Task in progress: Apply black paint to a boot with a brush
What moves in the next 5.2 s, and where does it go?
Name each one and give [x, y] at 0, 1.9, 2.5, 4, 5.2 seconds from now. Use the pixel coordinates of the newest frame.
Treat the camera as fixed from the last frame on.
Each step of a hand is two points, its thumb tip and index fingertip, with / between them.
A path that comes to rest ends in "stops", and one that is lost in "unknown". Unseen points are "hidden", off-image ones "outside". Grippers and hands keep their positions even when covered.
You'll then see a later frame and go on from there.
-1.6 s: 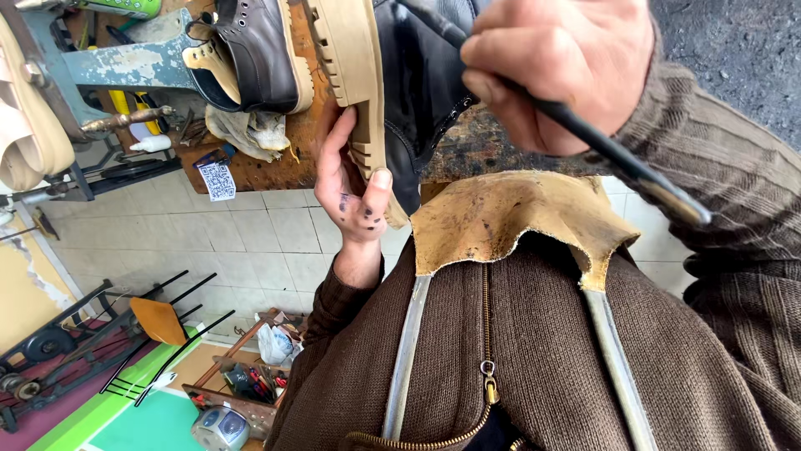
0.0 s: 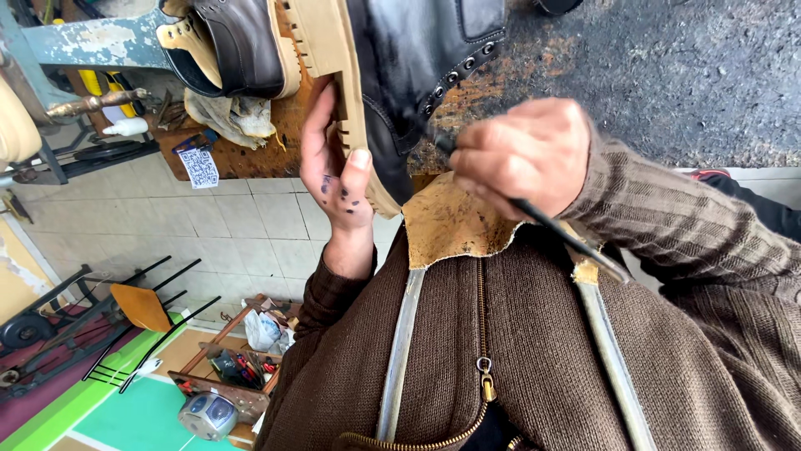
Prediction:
black leather boot with tan sole: [394, 63] [363, 61] [373, 37] [375, 34] [366, 31]
long black paintbrush: [526, 208] [731, 24] [525, 99] [504, 141] [477, 175]
left hand: [361, 151]/[327, 88] [319, 134]/[309, 75] [321, 132]/[310, 61] [320, 127]/[310, 51] [318, 122]/[300, 48]
right hand: [459, 176]/[459, 160] [661, 5]/[641, 29] [481, 67]/[487, 54] [446, 86]/[454, 82] [427, 125]/[437, 109]

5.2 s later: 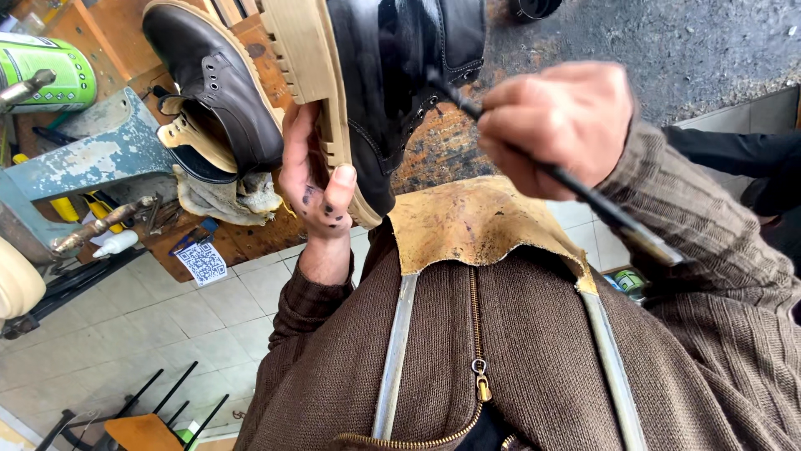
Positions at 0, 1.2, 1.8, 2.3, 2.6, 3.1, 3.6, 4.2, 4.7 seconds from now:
black leather boot with tan sole: [373, 73] [382, 66] [392, 68] [389, 67] [395, 70] [398, 69] [397, 67] [400, 71] [393, 78]
long black paintbrush: [551, 169] [613, 104] [612, 79] [611, 135] [595, 117] [588, 122] [562, 116] [537, 166] [532, 188]
left hand: [346, 172]/[308, 107] [355, 178]/[321, 111] [362, 180]/[332, 110] [360, 179]/[328, 111] [363, 181]/[334, 110] [366, 180]/[338, 112] [367, 174]/[340, 103] [368, 166]/[338, 100] [361, 162]/[333, 95]
right hand: [483, 137]/[488, 119] [525, 71]/[510, 70] [531, 48]/[521, 43] [522, 105]/[511, 104] [502, 95]/[491, 100] [497, 94]/[487, 95] [493, 85]/[483, 73] [470, 134]/[474, 133] [477, 161]/[473, 167]

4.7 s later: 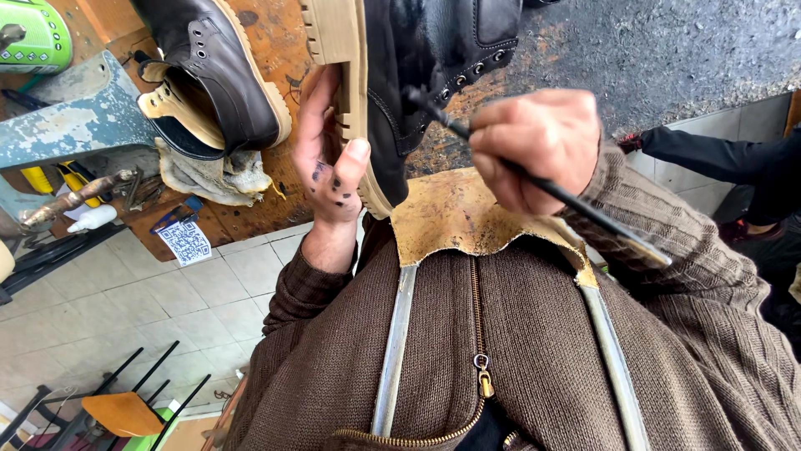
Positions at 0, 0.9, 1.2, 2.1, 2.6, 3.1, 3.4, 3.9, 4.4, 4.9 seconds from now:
black leather boot with tan sole: [396, 55] [382, 60] [381, 60] [372, 54] [368, 44] [363, 46] [358, 44] [369, 50] stops
long black paintbrush: [536, 179] [520, 202] [540, 171] [543, 167] [584, 134] [582, 150] [582, 156] [592, 131] [575, 154] [573, 166]
left hand: [359, 143]/[332, 70] [345, 136]/[317, 64] [343, 138]/[317, 63] [349, 144]/[311, 70] [343, 145]/[304, 71] [357, 149]/[315, 74] [352, 153]/[305, 82] [363, 162]/[313, 94] [365, 163]/[313, 95] [362, 168]/[317, 105]
right hand: [480, 148]/[475, 155] [472, 174]/[470, 159] [494, 146]/[483, 146] [501, 132]/[491, 131] [524, 111]/[515, 115] [519, 121]/[512, 121] [517, 116]/[504, 120] [526, 108]/[521, 113] [509, 121]/[506, 129] [512, 129]/[501, 123]

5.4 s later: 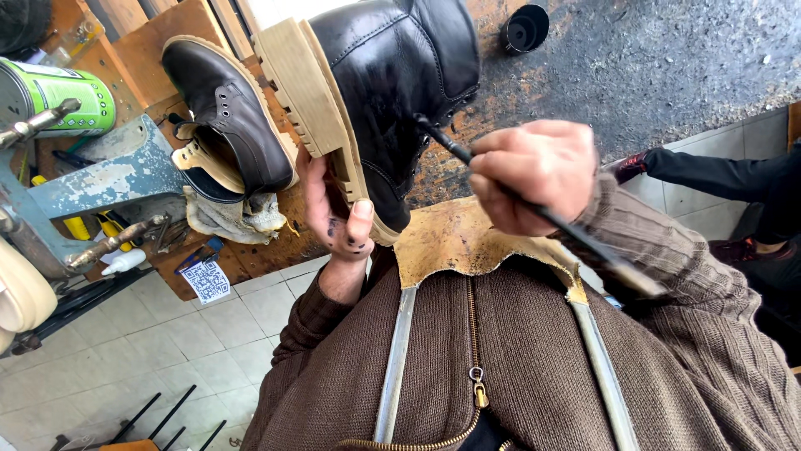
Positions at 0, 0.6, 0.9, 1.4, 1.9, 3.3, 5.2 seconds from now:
black leather boot with tan sole: [370, 110] [378, 111] [377, 113] [371, 107] [362, 100] [359, 101] [334, 103]
long black paintbrush: [533, 204] [589, 146] [589, 183] [575, 179] [541, 214] [564, 195] hidden
left hand: [365, 207]/[324, 153] [368, 209]/[326, 156] [365, 210]/[324, 160] [358, 206]/[320, 148] [341, 191]/[314, 127] [344, 191]/[317, 126] [319, 166]/[297, 113]
right hand: [482, 171]/[477, 168] [508, 115]/[502, 125] [507, 151]/[500, 146] [510, 150]/[505, 141] [493, 185]/[488, 180] [509, 161]/[496, 156] unknown

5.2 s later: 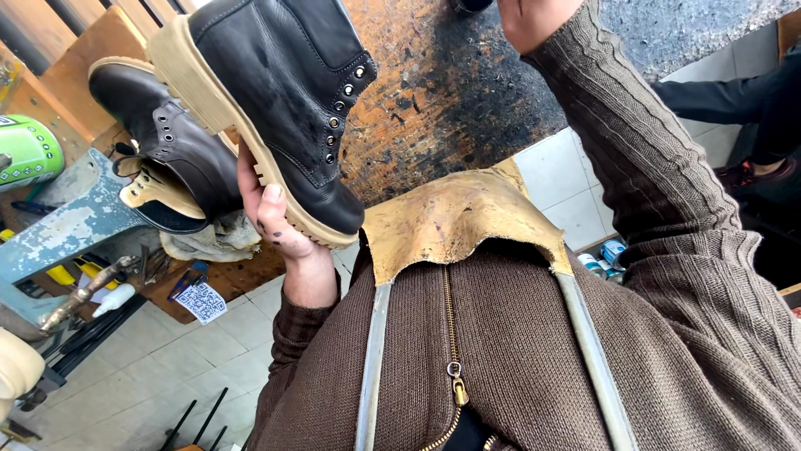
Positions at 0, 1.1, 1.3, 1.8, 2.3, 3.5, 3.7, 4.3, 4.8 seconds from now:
black leather boot with tan sole: [278, 113] [294, 110] [300, 105] [316, 106] [318, 104] [320, 108] [320, 111] [326, 108] [328, 105]
long black paintbrush: hidden hidden [563, 83] [510, 136] [509, 145] [516, 140] [510, 147] [527, 161] [535, 141]
left hand: [275, 184]/[242, 129] [278, 179]/[256, 122] [282, 173]/[261, 114] [294, 174]/[270, 115] [299, 175]/[266, 115] [292, 174]/[276, 113] [293, 177]/[278, 118] [301, 176]/[278, 116] [304, 183]/[272, 116]

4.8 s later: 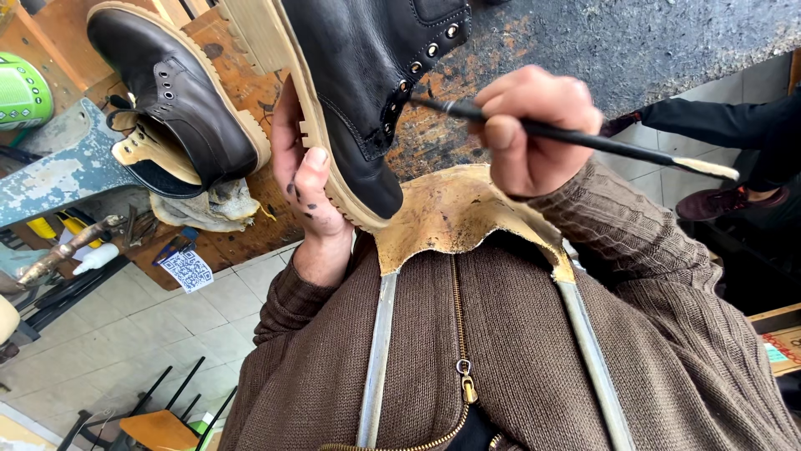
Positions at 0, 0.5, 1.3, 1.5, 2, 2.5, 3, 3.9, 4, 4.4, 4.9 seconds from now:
black leather boot with tan sole: [350, 75] [345, 78] [341, 80] [341, 79] [337, 78] [330, 76] [330, 76] [327, 71] [329, 71] [329, 68] [342, 65]
long black paintbrush: [569, 137] [585, 142] [559, 157] [603, 127] [606, 132] [583, 140] [592, 125] [636, 92] [645, 92] [520, 176] [506, 186]
left hand: [317, 155]/[290, 81] [313, 150]/[296, 79] [309, 152]/[290, 81] [310, 151]/[292, 81] [308, 152]/[291, 81] [302, 151]/[286, 86] [308, 159]/[283, 87] [312, 166]/[281, 91] [312, 162]/[279, 89] [320, 165]/[274, 91] [331, 163]/[288, 91]
right hand: [500, 126]/[488, 112] [532, 120]/[515, 109] [509, 140]/[500, 124] [559, 104]/[548, 87] [566, 117]/[545, 107] [549, 123]/[534, 110] [537, 105]/[519, 100] [589, 62]/[549, 76] [610, 71]/[608, 50] [470, 156]/[470, 143] [457, 167]/[454, 152]

